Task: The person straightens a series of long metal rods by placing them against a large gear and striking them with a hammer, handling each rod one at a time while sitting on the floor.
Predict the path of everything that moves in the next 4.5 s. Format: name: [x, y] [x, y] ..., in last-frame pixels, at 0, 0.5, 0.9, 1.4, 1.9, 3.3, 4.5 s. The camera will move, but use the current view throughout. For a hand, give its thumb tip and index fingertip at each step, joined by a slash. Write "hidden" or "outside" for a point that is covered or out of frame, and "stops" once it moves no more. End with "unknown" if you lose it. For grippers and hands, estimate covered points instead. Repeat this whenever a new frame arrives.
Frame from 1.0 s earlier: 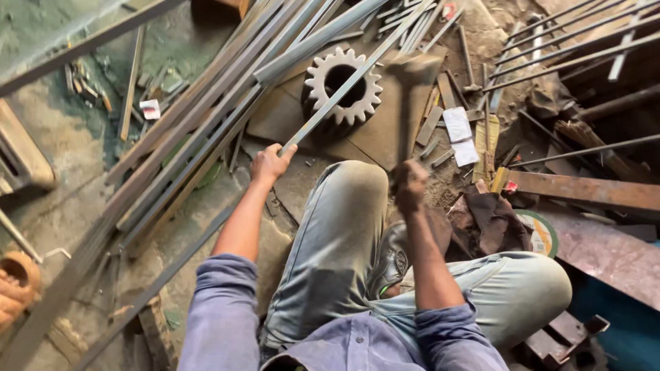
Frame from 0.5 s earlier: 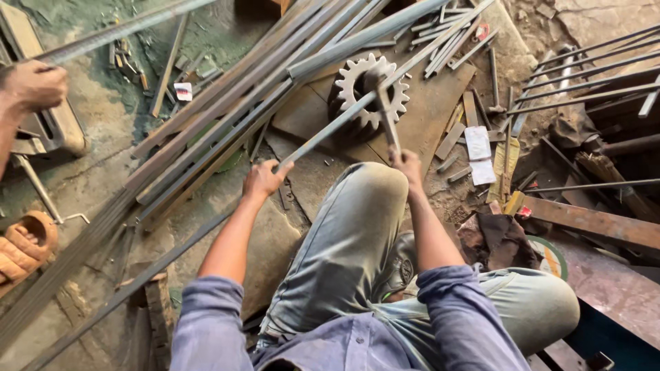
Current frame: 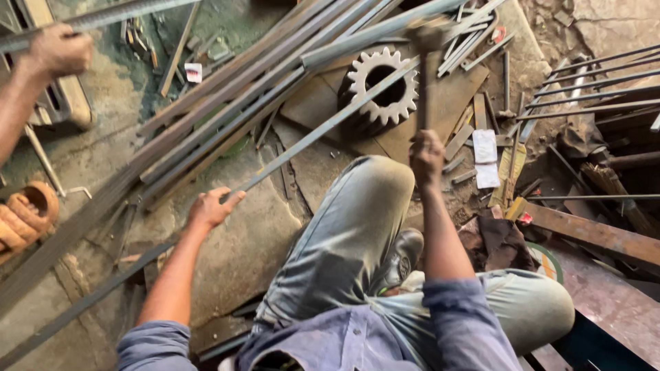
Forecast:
hammer with dark handle: [426, 82] [435, 85] [434, 80] [392, 101] [404, 145] [389, 156] [436, 101]
long gray metal rod: [263, 173] [264, 192] [258, 191] [275, 184] [287, 169] [431, 65] [386, 83]
left hand: [243, 195]/[228, 191] [203, 249]/[185, 245] [174, 280]/[161, 277] [148, 336]/[130, 332] [223, 246]/[212, 241] [363, 141]/[348, 135] [341, 146]/[328, 139]
right hand: [424, 132]/[414, 139] [424, 135]/[415, 143] [431, 132]/[419, 141] [405, 124]/[399, 137] [404, 179]/[400, 184] [387, 188]/[389, 198] [418, 148]/[405, 155]

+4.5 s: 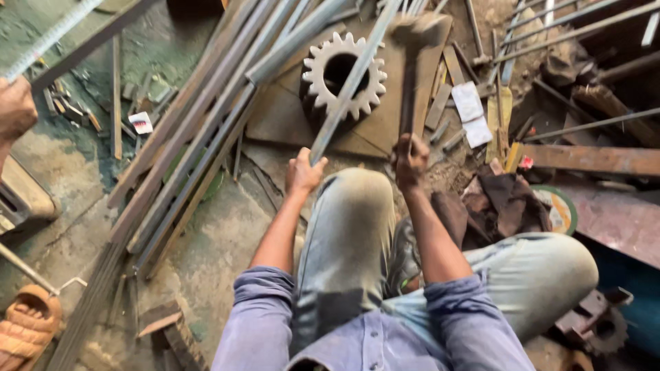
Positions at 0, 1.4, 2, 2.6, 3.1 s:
hammer with dark handle: [410, 88] [376, 97] [401, 120] [372, 106] [415, 179]
long gray metal rod: [354, 80] [334, 111] [303, 155] [312, 162] [339, 134]
left hand: [327, 159]/[312, 155] [284, 233]/[269, 223] [273, 241]/[247, 219] [303, 193]/[289, 200] [307, 187]/[290, 173]
right hand: [406, 143]/[395, 151] [383, 134]/[383, 145] [410, 163]/[401, 174] [389, 138]/[386, 145] [405, 192]/[405, 205]

